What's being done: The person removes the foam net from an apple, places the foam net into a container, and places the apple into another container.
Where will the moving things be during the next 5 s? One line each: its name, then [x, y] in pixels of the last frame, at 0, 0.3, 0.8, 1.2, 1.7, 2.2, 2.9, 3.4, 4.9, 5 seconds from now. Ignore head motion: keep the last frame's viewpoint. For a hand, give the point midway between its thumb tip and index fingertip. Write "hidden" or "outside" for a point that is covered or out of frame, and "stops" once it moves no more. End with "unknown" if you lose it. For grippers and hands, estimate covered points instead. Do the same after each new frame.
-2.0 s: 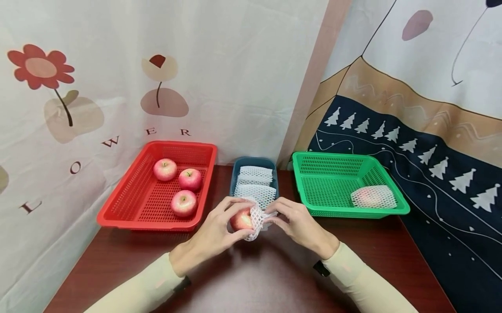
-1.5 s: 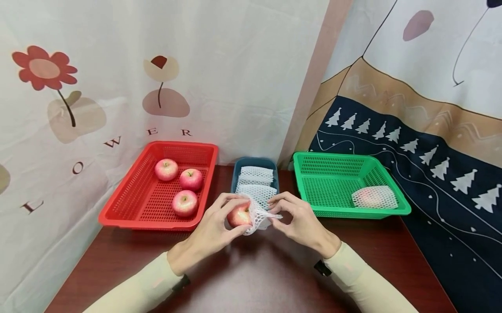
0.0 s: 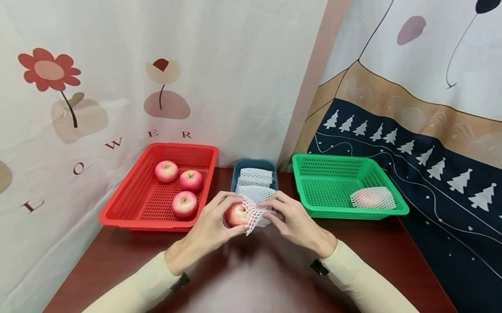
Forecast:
red apple: [237, 215] [240, 214] [239, 208] [238, 204] [233, 202] [229, 199] [225, 198] [222, 195] [193, 176] [191, 176]
white foam net: [254, 216] [257, 214] [262, 215] [265, 210] [259, 195] [254, 194] [248, 196] [250, 199] [255, 199] [255, 199]
left hand: [239, 216] [241, 214] [240, 208] [239, 206] [235, 204] [231, 202] [227, 200] [223, 197] [193, 174] [191, 172]
right hand: [254, 214] [252, 219] [254, 212] [262, 202] [264, 182] [253, 177] [244, 201] [240, 209] [258, 194] [260, 193]

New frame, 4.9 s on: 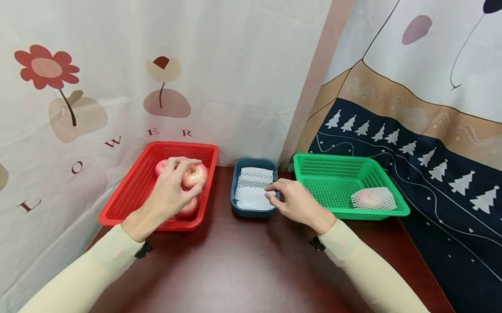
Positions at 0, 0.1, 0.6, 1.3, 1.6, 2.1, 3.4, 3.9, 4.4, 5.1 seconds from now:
red apple: [194, 176] [191, 176] [181, 170] [173, 175] [170, 178] [170, 184] stops
left hand: [194, 174] [191, 172] [178, 167] [171, 173] [166, 176] [167, 179] [169, 180] [190, 176] [219, 181] [260, 191]
right hand: [259, 194] [261, 193] [276, 188] [299, 181] [307, 179] [317, 176] [330, 177] [342, 186] [350, 194] [355, 198]

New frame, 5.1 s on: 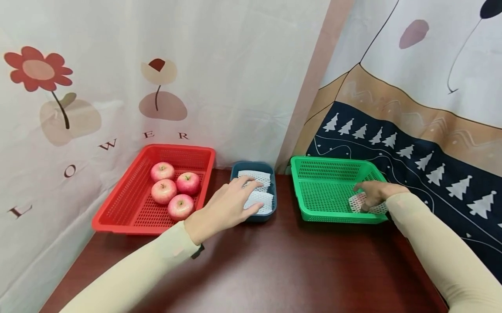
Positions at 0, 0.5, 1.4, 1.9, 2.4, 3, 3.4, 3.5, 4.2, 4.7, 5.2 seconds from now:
red apple: [364, 203] [363, 203] [361, 202] [359, 202] [348, 197] [333, 185] [328, 185] [326, 185] [315, 193] [300, 210] [285, 226]
white foam net: [366, 204] [363, 205] [358, 202] [355, 201] [348, 196] [337, 184] [334, 183] [333, 183] [325, 195] [307, 218] [289, 232]
left hand: [256, 195] [279, 198] [299, 198] unknown
right hand: [353, 202] [353, 202] [352, 205] [351, 204] [338, 197] [323, 187] [318, 185] [317, 186] [305, 192] [290, 208] [274, 224]

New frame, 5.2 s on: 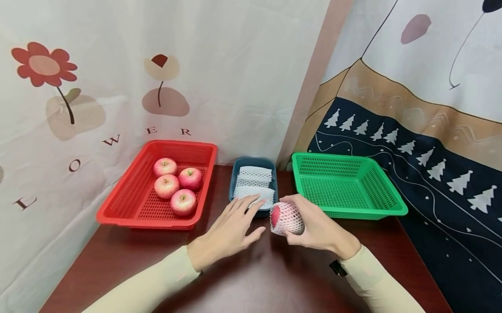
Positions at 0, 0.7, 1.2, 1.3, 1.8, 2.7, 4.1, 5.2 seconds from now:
red apple: [285, 218] [267, 236] [265, 235] [264, 235] [259, 234] [262, 230] [256, 228] [244, 221]
white foam net: [289, 219] [268, 236] [265, 235] [264, 235] [258, 234] [260, 231] [265, 228] [258, 218]
left hand: [257, 216] [243, 223] [240, 227] [240, 228] [236, 229] [230, 229] [252, 229] [243, 223]
right hand: [275, 218] [257, 234] [252, 233] [252, 232] [251, 236] [254, 231] [251, 225] [258, 221]

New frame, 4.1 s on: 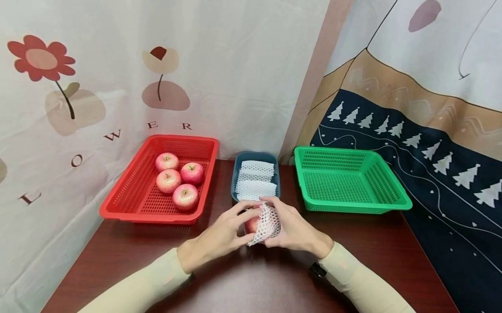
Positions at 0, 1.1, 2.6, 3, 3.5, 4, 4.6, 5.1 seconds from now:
red apple: [258, 223] [246, 216] [235, 198] [233, 197] [228, 192] [220, 184] [215, 180] [209, 175]
white foam net: [267, 223] [260, 214] [273, 197] [272, 194] [266, 177] [253, 182] stops
left hand: [254, 225] [245, 219] [232, 202] [229, 200] [223, 194] [215, 185] [210, 182] [204, 176]
right hand: [253, 221] [260, 216] [272, 193] [270, 186] [263, 171] [250, 174] [244, 183] [245, 197]

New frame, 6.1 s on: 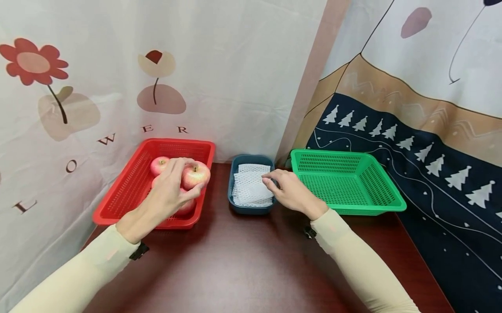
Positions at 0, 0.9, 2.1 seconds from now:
red apple: [195, 176] [173, 177] [150, 197]
left hand: [190, 177] [171, 174] [145, 194]
right hand: [256, 180] [288, 179] [307, 177]

